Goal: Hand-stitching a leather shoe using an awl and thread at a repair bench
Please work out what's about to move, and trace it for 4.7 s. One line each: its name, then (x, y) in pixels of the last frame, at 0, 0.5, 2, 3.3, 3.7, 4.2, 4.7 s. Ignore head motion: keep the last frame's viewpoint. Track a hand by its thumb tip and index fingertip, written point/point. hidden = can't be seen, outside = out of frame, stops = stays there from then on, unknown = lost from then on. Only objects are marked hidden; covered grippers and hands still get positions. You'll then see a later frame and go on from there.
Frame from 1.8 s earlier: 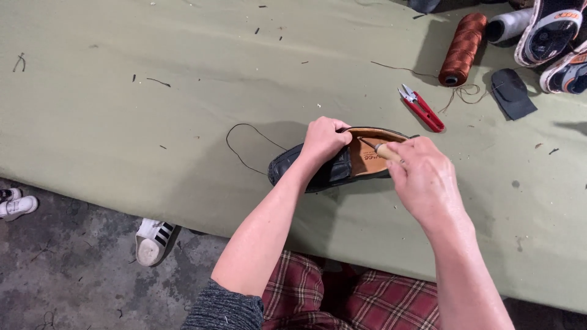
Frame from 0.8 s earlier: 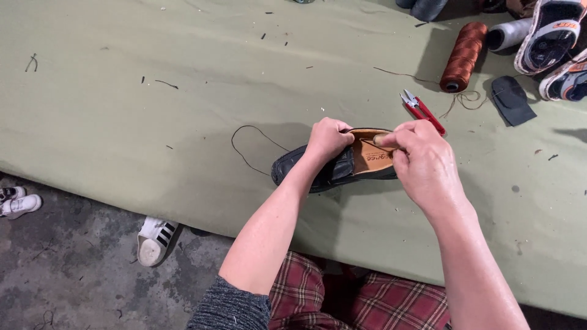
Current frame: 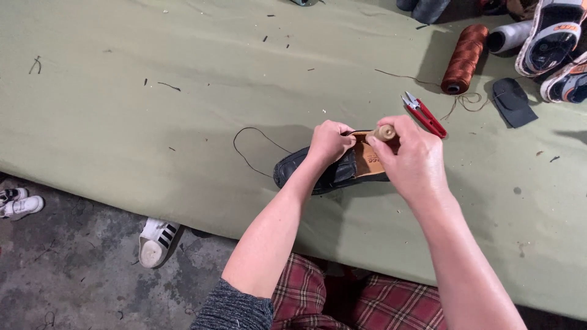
wooden-handled awl: (382, 134) (386, 152) (385, 156) (390, 153) (394, 155) (386, 149) (384, 143)
right hand: (372, 140)/(381, 131) (402, 170)/(389, 168) (394, 163)/(389, 153) (396, 161)/(405, 154) (409, 155)/(410, 159) (394, 163)/(397, 143) (387, 142)/(408, 147)

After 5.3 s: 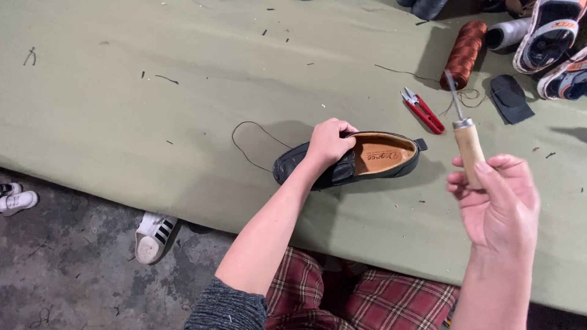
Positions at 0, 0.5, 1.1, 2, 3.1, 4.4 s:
wooden-handled awl: (465, 134) (460, 180) (443, 166) (414, 181) (388, 184) (426, 138)
left hand: (350, 140)/(358, 137) (345, 107)/(364, 102) (295, 124)/(379, 124) (382, 176)/(409, 159) (376, 193)/(401, 179) (354, 144)/(352, 139)
right hand: (474, 164)/(489, 158) (426, 185)/(431, 183) (419, 158)/(437, 153) (390, 201)/(387, 181) (366, 207)/(364, 203) (409, 150)/(405, 141)

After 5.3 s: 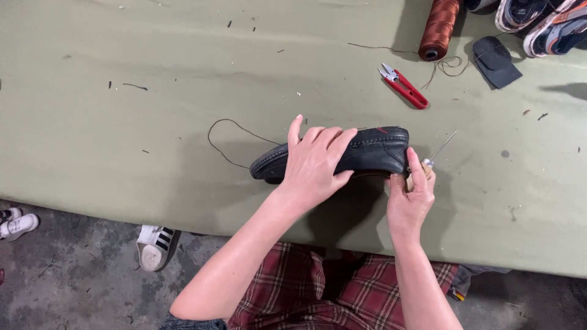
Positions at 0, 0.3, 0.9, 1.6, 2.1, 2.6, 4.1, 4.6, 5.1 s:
wooden-handled awl: (425, 168) (425, 177) (438, 189) (386, 195) (384, 195) (391, 189) (396, 156) (396, 162) (396, 163)
left hand: (347, 172)/(353, 131) (352, 176)/(348, 149) (343, 161)/(342, 161) (341, 147)/(346, 154) (341, 149)/(346, 156) (337, 146)/(340, 156) (284, 120)/(321, 115) (254, 137)/(320, 128) (269, 149)/(278, 194)
right hand: (399, 174)/(414, 152) (395, 185)/(413, 163) (410, 196)/(419, 174) (377, 205)/(367, 189) (377, 206)/(368, 188) (385, 205)/(382, 183) (371, 169)/(375, 150) (373, 175)/(376, 158) (372, 177)/(376, 159)

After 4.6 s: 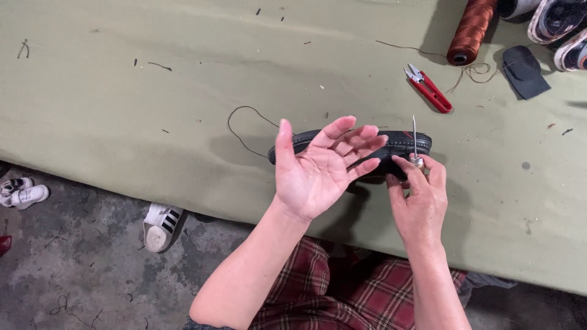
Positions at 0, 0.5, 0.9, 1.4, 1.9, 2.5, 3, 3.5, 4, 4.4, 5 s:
wooden-handled awl: (416, 163) (416, 165) (416, 165) (417, 164) (415, 162) (418, 164) (421, 164) (431, 174) (382, 215) (382, 199) (382, 201)
left hand: (281, 123)/(351, 119) (292, 138)/(297, 183) (309, 146)/(310, 184) (331, 154)/(329, 178) (312, 138)/(305, 177) (345, 153)/(345, 168) (370, 155)/(371, 140) (369, 149)/(371, 139) (365, 159)/(368, 126) (361, 149)/(364, 135) (361, 130)/(359, 133)
right hand: (391, 175)/(397, 157) (390, 177)/(396, 158) (390, 176)/(396, 158) (389, 176)/(396, 158) (388, 175)/(394, 156) (391, 175)/(398, 157) (397, 173)/(402, 155) (414, 180)/(411, 166) (376, 222)/(391, 194) (376, 202)/(383, 177) (377, 207)/(384, 183)

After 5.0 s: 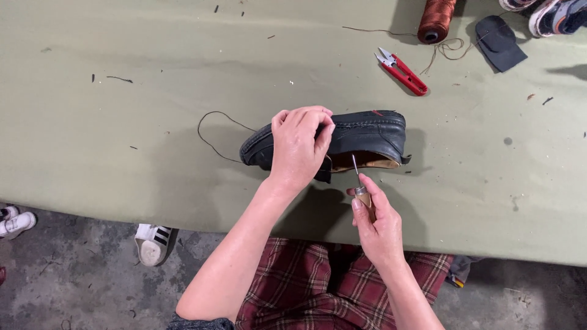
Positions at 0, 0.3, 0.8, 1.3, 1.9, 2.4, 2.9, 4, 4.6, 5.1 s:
black leather loafer: (327, 142) (328, 144) (326, 143) (327, 144) (326, 146) (326, 148) (321, 132) (320, 121) (320, 130) (316, 136)
wooden-handled awl: (362, 195) (366, 197) (366, 198) (365, 198) (365, 196) (362, 195) (364, 183) (355, 125) (355, 140) (354, 142)
left hand: (331, 125)/(329, 128) (335, 140)/(336, 127) (341, 135)/(344, 128) (336, 128)/(341, 131) (327, 134)/(328, 138) (325, 135)/(334, 140) (328, 119)/(328, 116) (317, 93)/(322, 98) (325, 102)/(332, 103) (319, 118)/(319, 121)
right hand: (357, 202)/(362, 176) (358, 205)/(365, 180) (357, 205)/(365, 179) (357, 205)/(365, 181) (356, 203)/(363, 177) (354, 203)/(361, 178) (356, 190)/(363, 165) (359, 141)/(357, 127) (358, 150)/(358, 142) (355, 151)/(354, 135)

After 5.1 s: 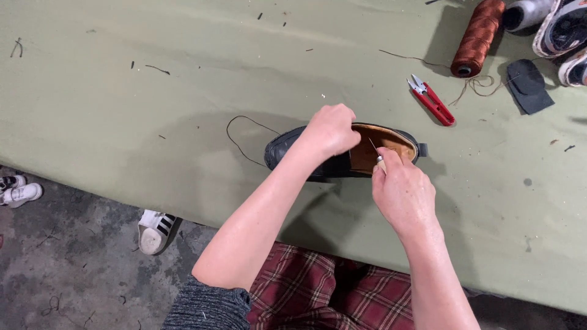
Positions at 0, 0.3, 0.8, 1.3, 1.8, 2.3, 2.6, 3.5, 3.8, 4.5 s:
black leather loafer: (342, 151) (341, 151) (341, 149) (342, 151) (342, 151) (343, 151) (341, 153) (347, 181) stops
wooden-handled awl: (381, 162) (377, 166) (377, 166) (371, 162) (370, 161) (370, 159) (369, 162) (381, 216) (379, 220) (377, 221)
left hand: (348, 134)/(347, 137) (343, 128)/(347, 134) (345, 121)/(349, 120) (346, 124)/(348, 120) (346, 124)/(348, 119) (347, 125)/(348, 120) (347, 130)/(349, 123) (347, 183)/(357, 186) (342, 189)/(357, 193) (343, 192)/(354, 192)
right hand: (381, 171)/(380, 155) (377, 175)/(376, 159) (376, 173)/(375, 158) (371, 170)/(371, 156) (370, 171)/(371, 157) (370, 169)/(371, 156) (370, 171)/(371, 158) (374, 220)/(378, 202) (373, 225)/(377, 207) (370, 225)/(374, 208)

